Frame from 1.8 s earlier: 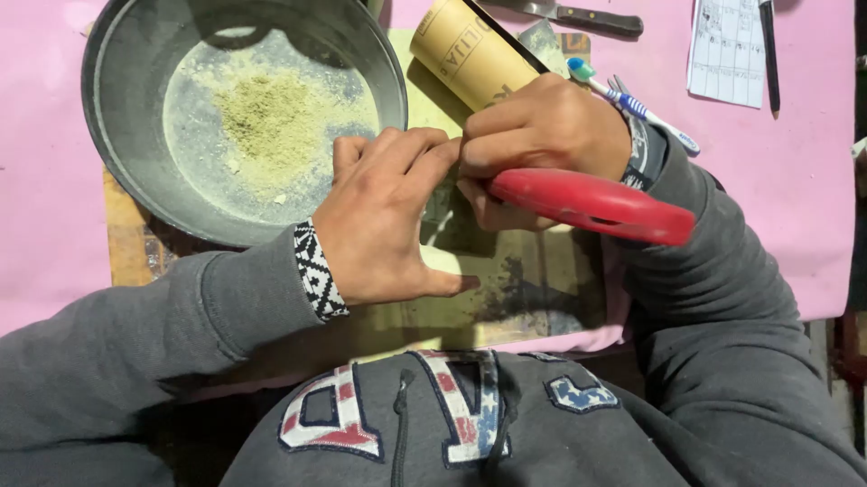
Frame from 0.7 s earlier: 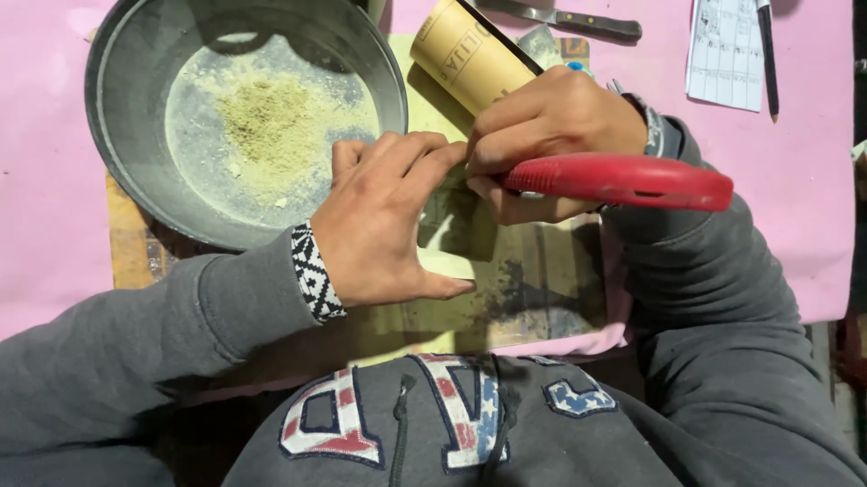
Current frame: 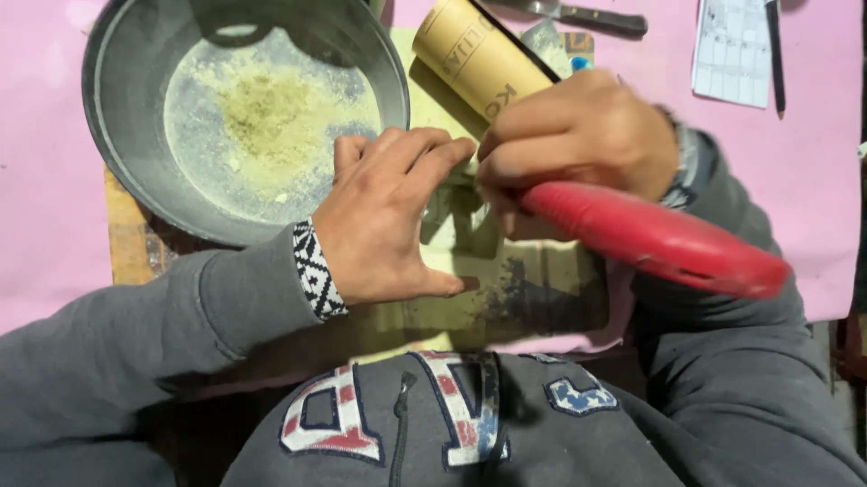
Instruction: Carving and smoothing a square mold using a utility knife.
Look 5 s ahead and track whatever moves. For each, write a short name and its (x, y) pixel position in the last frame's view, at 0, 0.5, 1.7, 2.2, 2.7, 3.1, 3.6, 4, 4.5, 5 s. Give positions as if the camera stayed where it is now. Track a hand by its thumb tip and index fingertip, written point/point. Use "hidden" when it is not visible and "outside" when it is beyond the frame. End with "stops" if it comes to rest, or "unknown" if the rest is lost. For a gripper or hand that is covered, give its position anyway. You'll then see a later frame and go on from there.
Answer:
red utility knife: (623, 230) (559, 207) (785, 371) (692, 253) (631, 274) (629, 275) (600, 210) (589, 239) (605, 218) (575, 216)
pale green square mold: (451, 219) (449, 224) (469, 267) (458, 226) (453, 220) stops
left hand: (456, 289)/(468, 140) (452, 287)/(457, 153) (453, 350)/(491, 188) (459, 298)/(473, 140) (452, 295)/(472, 148) (456, 293)/(471, 149) (457, 291)/(467, 146) (456, 294)/(468, 146) (458, 295)/(470, 147) (457, 290)/(465, 156)
right hand: (493, 208)/(494, 182) (472, 210)/(486, 189) (620, 370)/(609, 303) (521, 205)/(516, 185) (506, 228)/(503, 195) (505, 225)/(506, 192) (498, 215)/(504, 185) (493, 209)/(492, 175) (499, 211)/(504, 185) (488, 218)/(484, 187)

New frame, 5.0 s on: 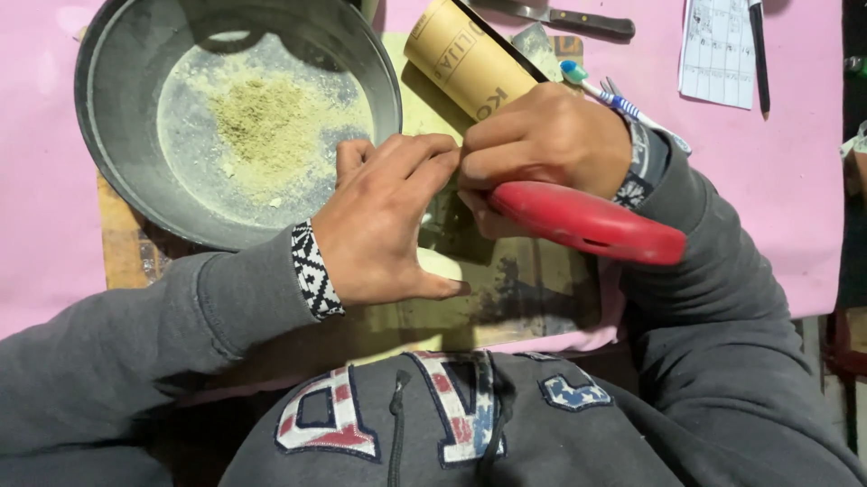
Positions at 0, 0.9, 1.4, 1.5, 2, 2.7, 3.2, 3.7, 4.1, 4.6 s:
red utility knife: (566, 216) (582, 206) (580, 254) (586, 254) (540, 229) (549, 218) (531, 214) (600, 229) (563, 247) (538, 231)
left hand: (453, 291)/(459, 158) (452, 291)/(462, 156) (448, 291)/(457, 151) (449, 293)/(460, 148) (450, 284)/(445, 111) (454, 289)/(444, 120) (452, 288)/(437, 121) (455, 290)/(449, 125) stops
right hand: (482, 220)/(478, 188) (483, 200)/(491, 173) (480, 224)/(485, 190) (470, 220)/(484, 188) (457, 228)/(467, 199) (457, 207)/(456, 174) (452, 201)/(451, 170) (479, 194)/(487, 171) (489, 219)/(488, 184) (480, 222)/(479, 191)

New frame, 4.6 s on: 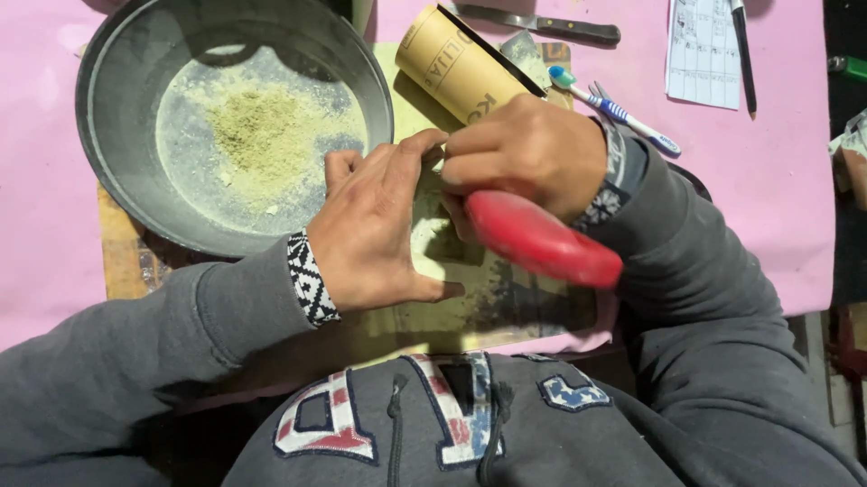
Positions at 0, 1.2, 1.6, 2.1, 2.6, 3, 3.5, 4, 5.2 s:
red utility knife: (528, 233) (572, 231) (532, 217) (622, 219) (696, 327) (607, 381) (539, 212) (533, 269) (529, 251)
pale green square mold: (438, 230) (438, 229) (435, 236) (450, 235) (459, 260) (455, 262) (447, 236) (438, 231) (438, 234)
left hand: (443, 292)/(438, 131) (446, 295)/(440, 129) (448, 294)/(427, 129) (449, 303)/(446, 146) (453, 333)/(462, 180) (470, 317)/(455, 169) (452, 289)/(437, 129) (458, 291)/(445, 127) (460, 294)/(443, 127)
right hand: (471, 225)/(469, 194) (451, 229)/(457, 183) (441, 208)/(449, 186) (477, 206)/(491, 192) (516, 277)/(522, 233) (500, 281)/(484, 248) (464, 211)/(461, 180) (468, 224)/(462, 199) (463, 220)/(456, 193)

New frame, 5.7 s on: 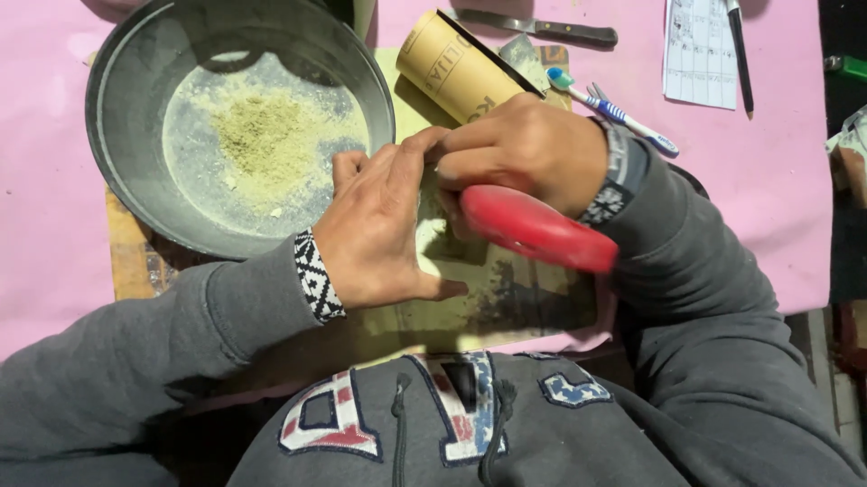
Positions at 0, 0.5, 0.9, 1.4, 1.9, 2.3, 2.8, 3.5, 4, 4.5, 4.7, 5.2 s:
red utility knife: (523, 225) (567, 246) (621, 258) (581, 186) (567, 243) (572, 262) (557, 238) (561, 256) (530, 232) (527, 243) (548, 262) (512, 280)
pale green square mold: (440, 233) (450, 256) (448, 256) (448, 250) (444, 251) (441, 255) (443, 259) (446, 261) (444, 265) (443, 265) (444, 261) (439, 268)
left hand: (456, 288)/(440, 129) (490, 321)/(434, 150) (477, 324)/(439, 181) (465, 313)/(437, 175) (459, 320)/(436, 179) (467, 325)/(432, 181) (457, 330)/(439, 189) (457, 329)/(444, 192) (469, 330)/(443, 189) stops
right hand: (470, 220)/(455, 183) (466, 213)/(483, 200) (480, 202)/(489, 204) (474, 186)/(500, 204) (475, 224)/(496, 231) (477, 239)/(506, 254) (472, 240)/(496, 243) (476, 242)/(505, 254) (466, 218)/(491, 230) (465, 221)/(492, 229) (468, 248)/(496, 254) (452, 227)/(470, 231)

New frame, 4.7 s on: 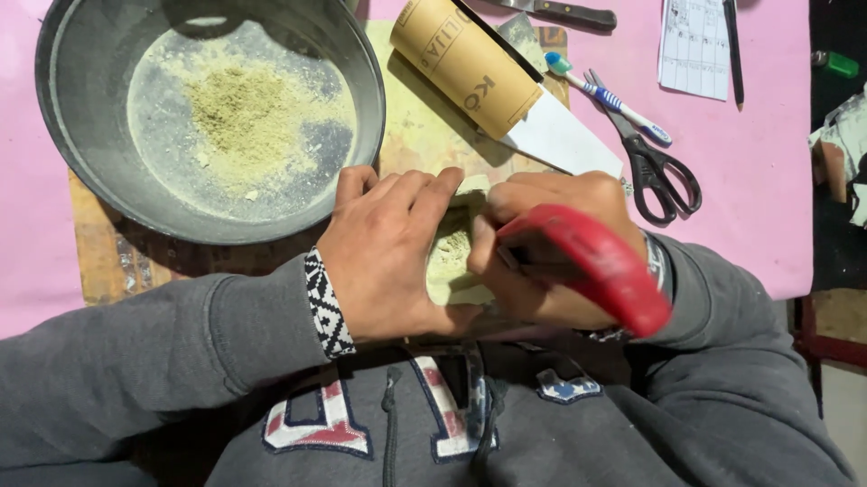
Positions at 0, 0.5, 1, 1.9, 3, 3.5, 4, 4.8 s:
red utility knife: (569, 254) (530, 272) (530, 264) (536, 280) (692, 251) (709, 235) (724, 229) (713, 228)
pale green square mold: (452, 249) (447, 256) (448, 253) (449, 254) (464, 252) (466, 253) (468, 229) (471, 246)
left hand: (474, 319)/(453, 171) (479, 318)/(452, 170) (480, 318)/(453, 173) (477, 323)/(452, 173) (440, 316)/(472, 172) (446, 331)/(443, 175) (467, 331)/(436, 158) (462, 314)/(452, 153)
right hand: (484, 237)/(514, 244) (468, 215)/(487, 219) (470, 221)/(493, 225) (475, 212)/(496, 222) (547, 201)/(553, 212) (596, 184)/(593, 191) (608, 183)/(607, 190) (595, 184)/(593, 187)

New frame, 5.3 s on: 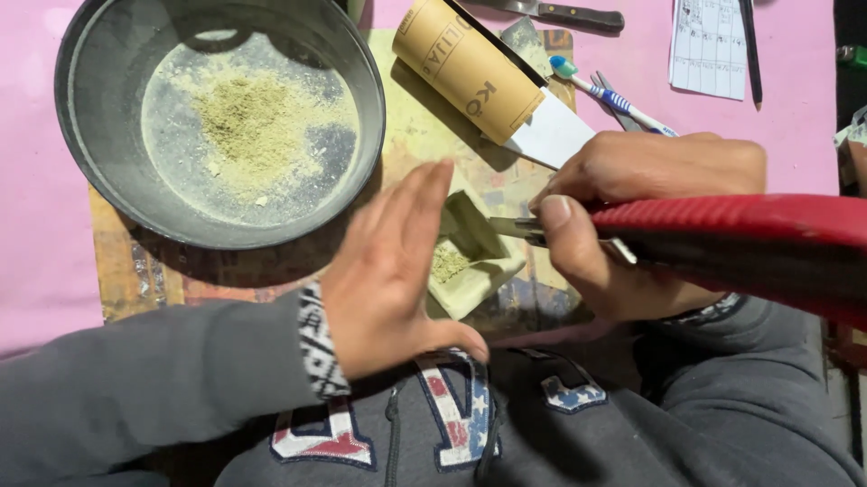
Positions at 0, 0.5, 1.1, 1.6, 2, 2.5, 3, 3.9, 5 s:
red utility knife: (684, 241) (673, 265) (606, 266) (560, 222) (552, 239) (535, 258) (534, 285) (529, 244) (522, 245)
pale green square mold: (461, 252) (461, 258) (442, 258) (436, 252) (432, 250) (430, 252) (431, 253) (437, 269) (437, 267)
left hand: (483, 354)/(440, 152) (437, 315)/(479, 165) (435, 306)/(449, 154) (433, 303)/(449, 160) (437, 299)/(447, 156) (432, 296)/(446, 156) (452, 300)/(447, 158) (447, 307)/(454, 165) (447, 309)/(455, 169)
right hand: (553, 196)/(554, 201) (523, 214)/(532, 221) (479, 206)/(491, 212) (468, 219)/(504, 234) (462, 214)/(492, 230) (457, 195)/(485, 207) (458, 220)/(487, 226) (456, 206)/(483, 212) (455, 231)/(476, 229)

